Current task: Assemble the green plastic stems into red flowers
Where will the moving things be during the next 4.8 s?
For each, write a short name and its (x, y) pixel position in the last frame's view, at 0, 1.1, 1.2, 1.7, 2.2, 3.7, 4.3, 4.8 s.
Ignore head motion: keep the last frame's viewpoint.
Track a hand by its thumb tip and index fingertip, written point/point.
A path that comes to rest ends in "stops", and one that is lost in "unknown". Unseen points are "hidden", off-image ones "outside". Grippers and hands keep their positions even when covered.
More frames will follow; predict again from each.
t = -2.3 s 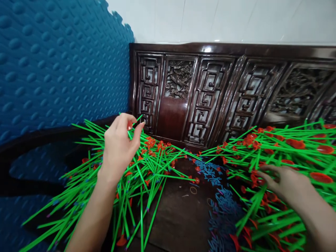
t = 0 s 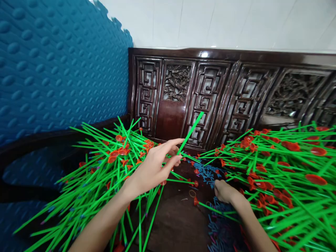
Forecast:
green stem with red flower cup: (184, 143) (189, 160) (189, 160) (190, 164) (186, 170) (182, 180) (183, 184) (184, 186)
small blue plastic plug: hidden (216, 167) (220, 168) (218, 169) (210, 175) hidden hidden hidden
left hand: (179, 157)/(185, 141) (185, 161)/(189, 159) (185, 161)/(189, 159) (186, 164)/(190, 164) (182, 168)/(186, 171) (186, 160)/(191, 153) (190, 173)/(195, 168) (191, 178)/(193, 173)
right hand: (210, 194)/(211, 190) (217, 171)/(215, 170) (222, 174)/(220, 170) (223, 175)/(218, 173) (215, 178)/(209, 174) (178, 208)/(179, 204) (176, 200)/(178, 198) (176, 202)/(178, 199)

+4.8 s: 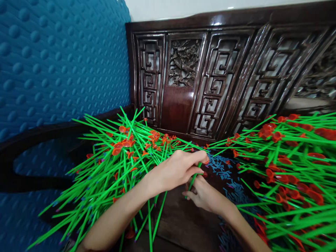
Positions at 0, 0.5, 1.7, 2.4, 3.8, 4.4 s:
green stem with red flower cup: (194, 178) (192, 171) hidden hidden hidden hidden
green stem with red flower cup: hidden hidden hidden (220, 165) (200, 138) (214, 139)
left hand: (202, 172)/(205, 167) (200, 165)/(203, 160) (165, 129)/(155, 123) (192, 164)/(198, 155) (185, 151)/(201, 151) (185, 146)/(202, 138)
right hand: (184, 193)/(186, 190) (187, 196)/(188, 187) (323, 162)/(308, 153) (287, 162)/(262, 150) (215, 187)/(213, 180) (278, 154)/(273, 153)

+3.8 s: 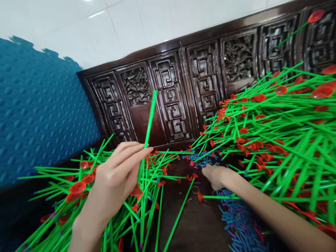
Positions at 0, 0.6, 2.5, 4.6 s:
green stem with red flower cup: (148, 139) (164, 135) (166, 180) hidden
green stem with red flower cup: (225, 197) (225, 197) hidden (208, 197)
left hand: (138, 158)/(152, 151) (139, 153)/(151, 138) (156, 160)/(157, 150) (117, 149)/(112, 143)
right hand: (208, 186)/(205, 180) (205, 123)/(206, 125) (188, 221)/(183, 213) (220, 199)/(216, 202)

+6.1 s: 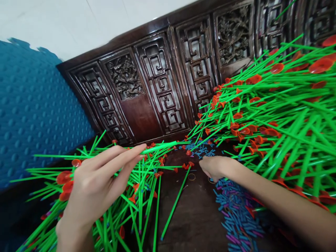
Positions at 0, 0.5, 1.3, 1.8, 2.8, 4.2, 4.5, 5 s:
green stem with red flower cup: (147, 151) (149, 150) (153, 157) (139, 154) (168, 173) (66, 147) hidden hidden
small blue plastic plug: hidden (179, 150) (181, 155) (179, 185) hidden hidden hidden hidden
left hand: (135, 159)/(146, 147) (141, 159)/(147, 149) (139, 161)/(152, 152) (123, 162)/(134, 158) (164, 164)/(161, 154) (86, 146)/(88, 137) (102, 143)/(100, 144) (155, 171)/(156, 164)
right hand: (217, 182)/(210, 181) (185, 152)/(181, 154) (180, 159)/(177, 156) (178, 192)/(180, 190) (181, 207)/(180, 201) (215, 150)/(212, 151) (209, 144)/(209, 146) (182, 164)/(172, 159)

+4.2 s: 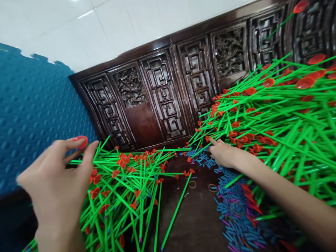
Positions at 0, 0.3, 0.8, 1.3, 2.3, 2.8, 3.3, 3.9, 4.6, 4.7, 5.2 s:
green stem with red flower cup: hidden hidden (161, 172) (132, 144) (143, 149) (145, 151) (147, 153) (148, 154) (155, 155) stops
left hand: (97, 150)/(98, 142) (111, 147)/(108, 148) (158, 175)/(159, 168) (140, 156)/(136, 138) (138, 156)/(145, 147) (142, 157)/(147, 151) (143, 159)/(147, 153) (144, 159)/(148, 153) (149, 162)/(154, 158) stops
right hand: (216, 156)/(212, 158) (210, 150)/(209, 152) (183, 169)/(173, 164) (191, 158)/(187, 161) (215, 176)/(205, 173) (212, 169)/(206, 171) (216, 173)/(207, 171) (193, 163)/(187, 165) (184, 154)/(186, 148) (184, 153)/(187, 147) (185, 152)/(190, 150)

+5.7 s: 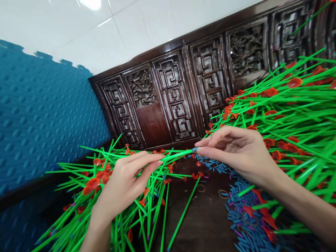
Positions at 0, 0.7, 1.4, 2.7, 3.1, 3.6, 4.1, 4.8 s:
green stem with red flower cup: (167, 158) (165, 159) (164, 163) (165, 189) (171, 190) (174, 184) (178, 185) (173, 180)
small blue plastic plug: (194, 150) (192, 153) (190, 159) hidden hidden hidden hidden hidden
left hand: (159, 162)/(166, 159) (158, 163)/(165, 160) (157, 166)/(165, 165) (157, 156)/(156, 150) (167, 170)/(164, 163) (172, 173)/(166, 167) (179, 177)/(168, 176) (176, 179)/(167, 175)
right hand: (199, 152)/(211, 149) (197, 156)/(202, 156) (200, 159)/(200, 167) (189, 227)/(189, 218) (187, 230)/(186, 221) (176, 219)/(186, 218) (179, 216)/(182, 215) (158, 188)/(175, 207)

